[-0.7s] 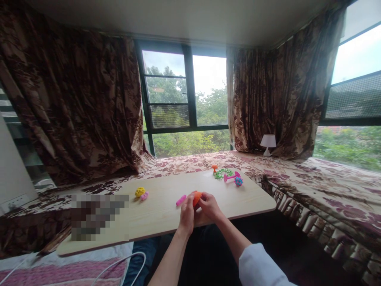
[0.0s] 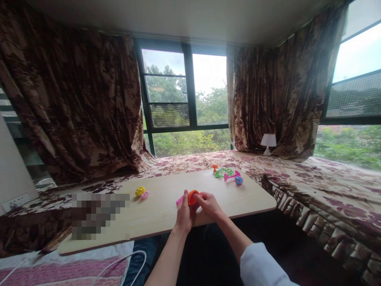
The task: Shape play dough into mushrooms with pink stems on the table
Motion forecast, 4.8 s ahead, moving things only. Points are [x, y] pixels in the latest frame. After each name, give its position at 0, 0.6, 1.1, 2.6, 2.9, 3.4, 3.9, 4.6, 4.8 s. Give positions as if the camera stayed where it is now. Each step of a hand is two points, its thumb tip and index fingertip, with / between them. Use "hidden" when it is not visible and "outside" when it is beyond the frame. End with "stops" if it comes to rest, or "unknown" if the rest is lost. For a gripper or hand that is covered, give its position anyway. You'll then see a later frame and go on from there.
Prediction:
orange play dough cap: [193, 198] [181, 200] [164, 197] [187, 189] [187, 188] [185, 190] [185, 190] [188, 191] [189, 192]
pink plastic stem: [179, 201] [179, 201] [178, 202] [188, 197] [187, 196] [182, 198] stops
left hand: [189, 193]/[195, 192] [176, 193]/[179, 190] [161, 193]/[164, 190] [185, 196]/[187, 194] stops
right hand: [196, 196]/[196, 196] [198, 195]/[197, 195] [180, 197]/[179, 194] [188, 196]/[187, 195] [188, 196]/[186, 195] [192, 194]/[190, 192] [192, 193]/[191, 190] [197, 191]/[196, 189] [194, 191]/[196, 185]

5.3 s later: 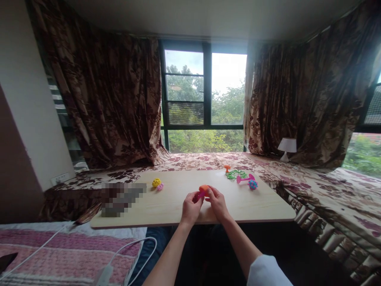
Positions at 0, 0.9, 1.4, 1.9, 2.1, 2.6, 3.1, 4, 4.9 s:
orange play dough cap: [204, 189] [205, 189] [198, 187] [202, 187] [202, 187] [202, 187] [202, 187] [197, 187] [187, 195]
pink plastic stem: [199, 195] [201, 195] [195, 195] [199, 195] [199, 195] [199, 195] [200, 196] [196, 195] [182, 201]
left hand: [202, 195]/[201, 192] [204, 196]/[203, 191] [200, 194]/[200, 191] [201, 194]/[202, 191] [200, 194]/[201, 191] [198, 193]/[199, 190] [200, 194]/[201, 191] [197, 194]/[197, 192] [183, 198]/[181, 197]
right hand: [208, 188]/[205, 186] [207, 189]/[204, 186] [206, 192]/[204, 191] [205, 192]/[207, 184] [206, 191]/[207, 184] [204, 193]/[202, 191] [203, 193]/[201, 193] stops

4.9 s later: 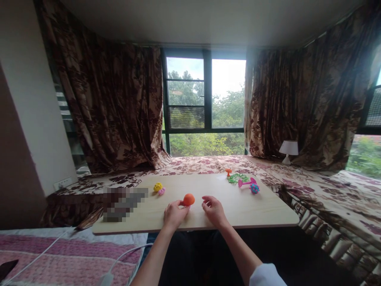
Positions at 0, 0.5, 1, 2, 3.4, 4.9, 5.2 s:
orange play dough cap: [189, 199] [203, 198] [203, 195] [208, 197] [206, 197] [201, 190] [199, 189]
pink plastic stem: [184, 206] [200, 204] [200, 202] [205, 203] [204, 204] [202, 199] [200, 199]
left hand: [185, 203]/[183, 201] [203, 202]/[203, 201] [204, 202]/[203, 200] [207, 205]/[207, 200] [206, 205]/[207, 202] [200, 197]/[203, 196] [199, 197]/[202, 195]
right hand: [203, 200]/[203, 198] [207, 195]/[205, 194] [206, 195]/[204, 191] [210, 192]/[206, 196] [210, 192]/[207, 192] [203, 200]/[204, 201] [203, 201]/[204, 199]

